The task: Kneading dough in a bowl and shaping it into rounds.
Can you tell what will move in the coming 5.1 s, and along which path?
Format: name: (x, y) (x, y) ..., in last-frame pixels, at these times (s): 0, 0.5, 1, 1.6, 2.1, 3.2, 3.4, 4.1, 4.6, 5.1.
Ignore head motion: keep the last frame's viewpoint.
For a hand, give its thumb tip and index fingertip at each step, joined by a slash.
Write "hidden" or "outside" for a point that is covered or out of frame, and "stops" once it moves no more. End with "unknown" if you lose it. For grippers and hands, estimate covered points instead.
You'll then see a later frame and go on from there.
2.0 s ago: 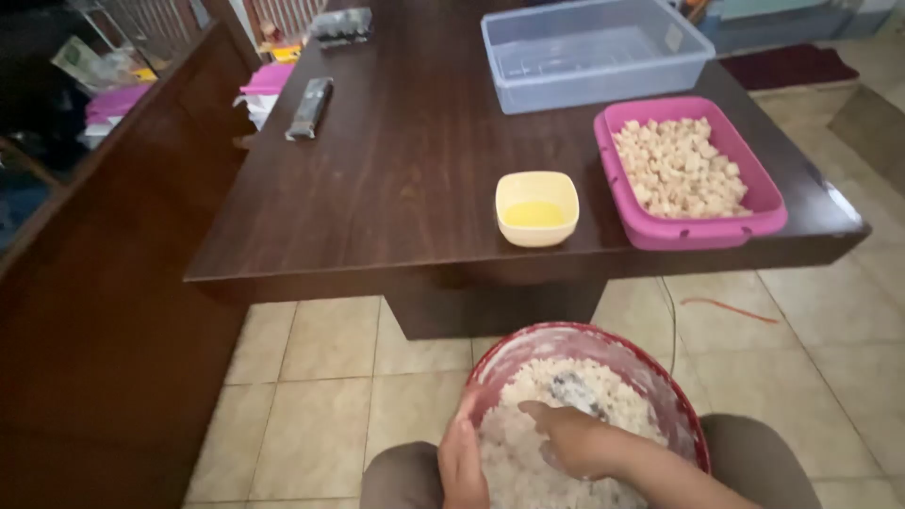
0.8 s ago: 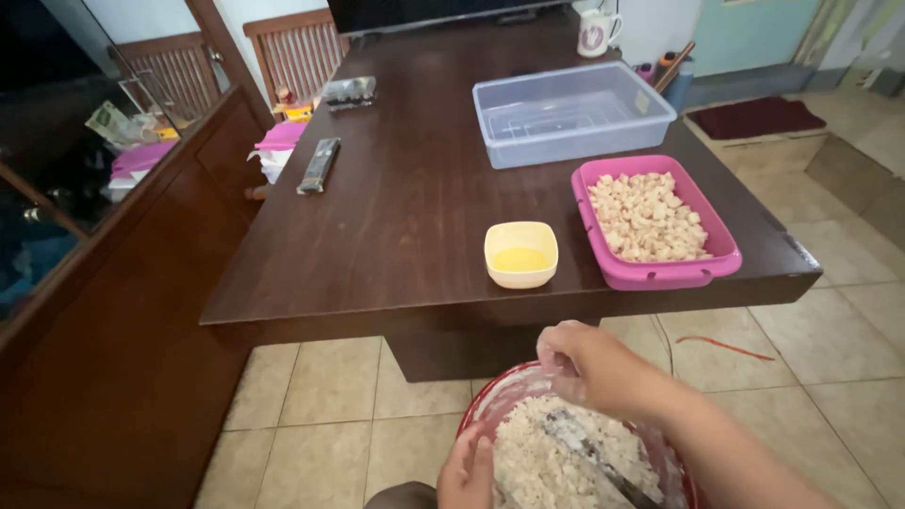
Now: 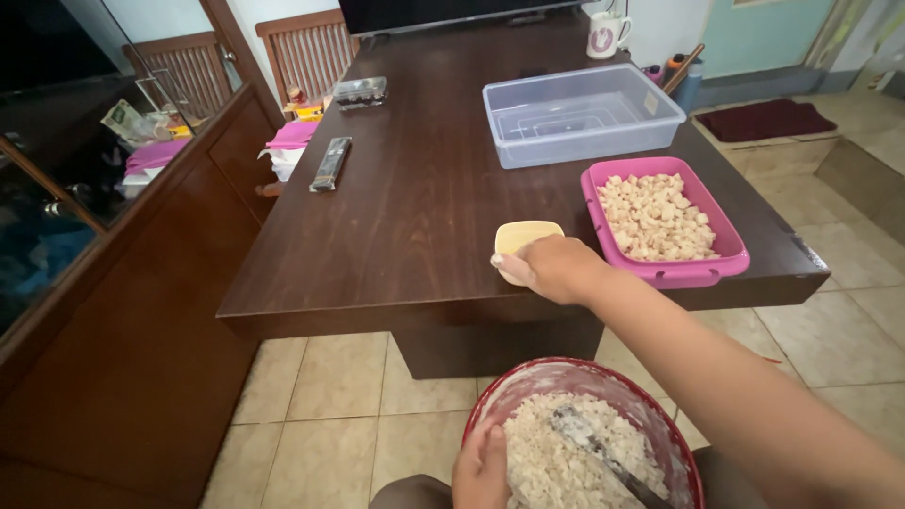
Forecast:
lump of white dough: hidden hidden hidden hidden (530, 439) (550, 447) (554, 449) (554, 465) (575, 471) (557, 473)
left hand: (497, 430)/(502, 414) (482, 402)/(509, 394) (502, 391)/(539, 375) (472, 400)/(498, 391) (491, 425)/(512, 416) (527, 424)/(525, 421) (515, 416)/(528, 426) (517, 424)/(528, 424) (521, 433)/(551, 419) (509, 438)/(545, 417)
right hand: (500, 259)/(523, 273) (523, 201)/(526, 242) (553, 400)/(527, 386) (518, 494)/(511, 440) (526, 444)/(525, 419) (589, 429)/(549, 423) (591, 451)/(578, 427) (561, 448)/(552, 450) (618, 439)/(572, 436) (561, 450)/(553, 442)

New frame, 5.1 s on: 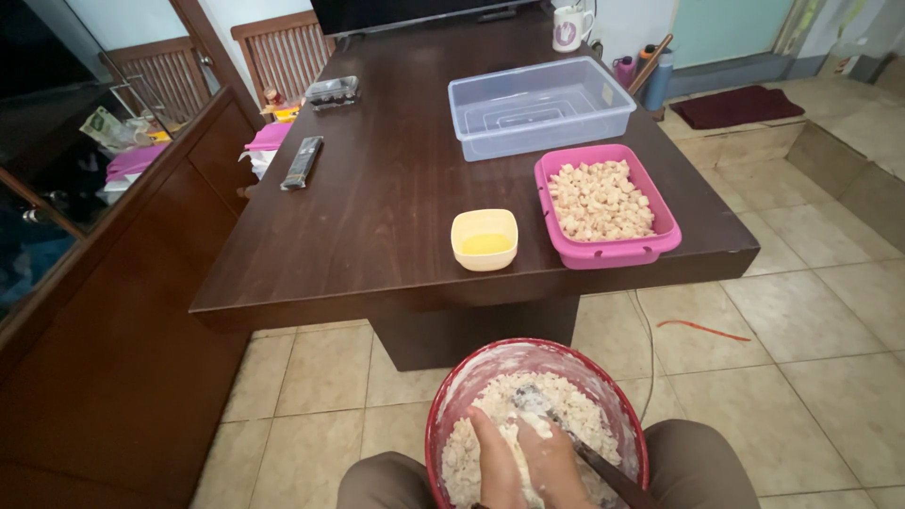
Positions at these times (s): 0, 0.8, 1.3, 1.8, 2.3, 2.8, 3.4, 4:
lump of white dough: (516, 447) (535, 433) (528, 442) (530, 440) (527, 445) (527, 448) stops
left hand: (469, 415)/(506, 395) (475, 411)/(495, 397) (489, 411)/(505, 417) (500, 399)/(501, 403) (492, 419)/(526, 419) (504, 410)/(504, 416) (505, 426)/(532, 431) (493, 413)/(505, 433)
right hand: (521, 425)/(514, 419) (531, 431)/(551, 413) (535, 401)/(523, 409) (574, 425)/(544, 423) (536, 400)/(526, 408) (576, 403)/(546, 408) (537, 419)/(537, 422) (565, 432)/(559, 425)

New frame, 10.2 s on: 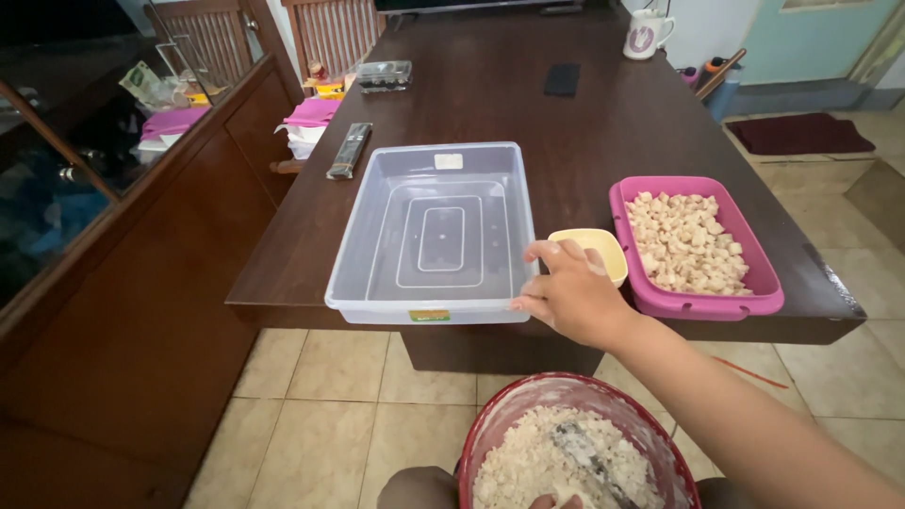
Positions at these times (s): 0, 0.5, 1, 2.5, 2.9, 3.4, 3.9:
lump of white dough: hidden hidden outside (557, 488) (567, 459) (572, 468) (554, 425)
right hand: (519, 310)/(529, 305) (561, 345)/(566, 313) outside (611, 453)/(588, 444) (588, 430)/(571, 420) (568, 413)/(563, 423) (548, 425)/(564, 400)

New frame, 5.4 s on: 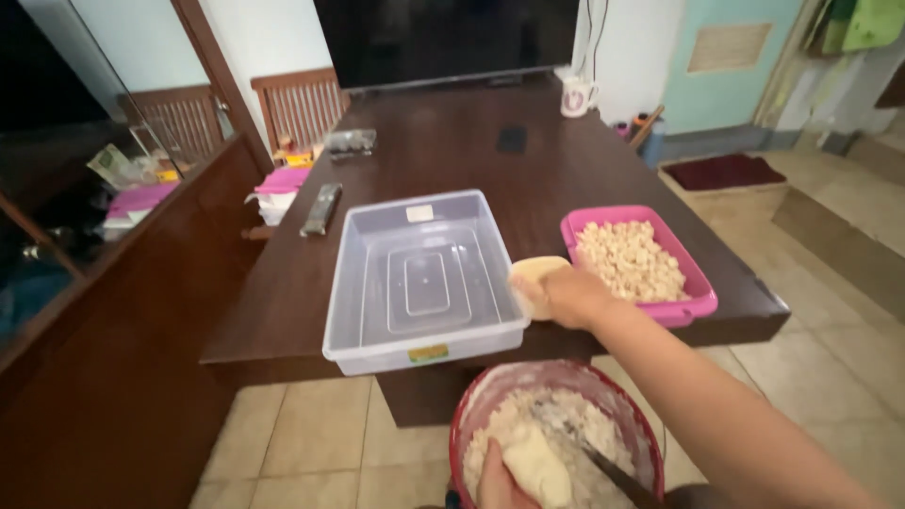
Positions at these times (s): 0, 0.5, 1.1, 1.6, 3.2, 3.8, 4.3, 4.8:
lump of white dough: hidden (539, 479) (555, 466) (547, 464) (571, 436) (561, 436) stops
right hand: (517, 283)/(545, 309) outside/(549, 490) (567, 456)/(557, 448) (588, 428)/(559, 432) (582, 433)/(595, 413) (648, 413)/(609, 393) (560, 433)/(572, 410) (616, 396)/(570, 412)

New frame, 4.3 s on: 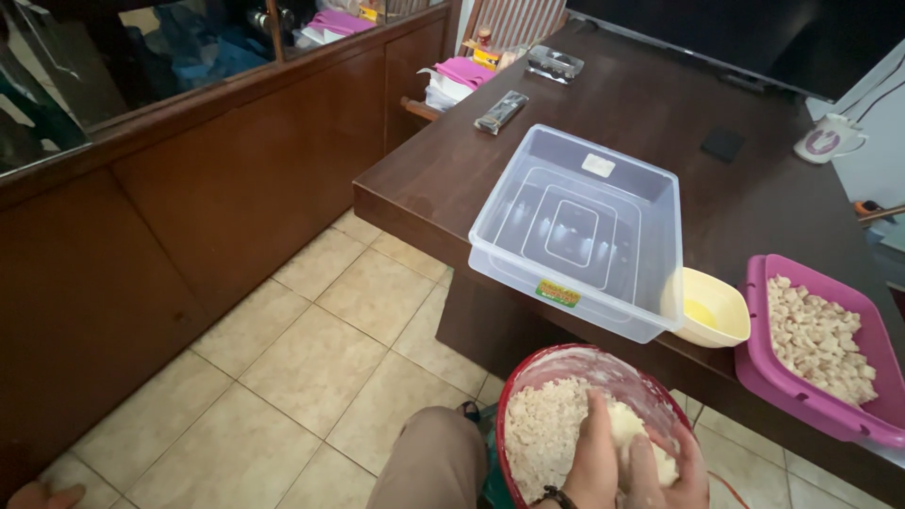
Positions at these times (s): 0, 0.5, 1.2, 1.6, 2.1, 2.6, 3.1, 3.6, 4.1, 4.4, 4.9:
lump of white dough: (636, 441) (650, 447) (633, 456) (652, 470) (623, 447) (641, 471) (640, 455) (627, 481) (652, 483) (633, 507) (630, 485)
left hand: (597, 391)/(626, 407) (660, 439)/(631, 420) (596, 401)/(635, 424) (638, 431)/(627, 443) (631, 424)/(637, 432) (617, 412)/(633, 425) (598, 414)/(634, 422) (651, 475)/(633, 460) (645, 466)/(644, 459) (629, 463)/(618, 459) (589, 434)/(619, 447)
right hand: (644, 443)/(664, 432) (739, 452)/(666, 432) (640, 444)/(651, 433) (729, 440)/(660, 431) (676, 472)/(672, 457) (702, 453)/(652, 443) (678, 460)/(658, 433) (682, 482)/(643, 477) (689, 504)/(675, 484) (670, 478)/(644, 473) outside/(675, 484)

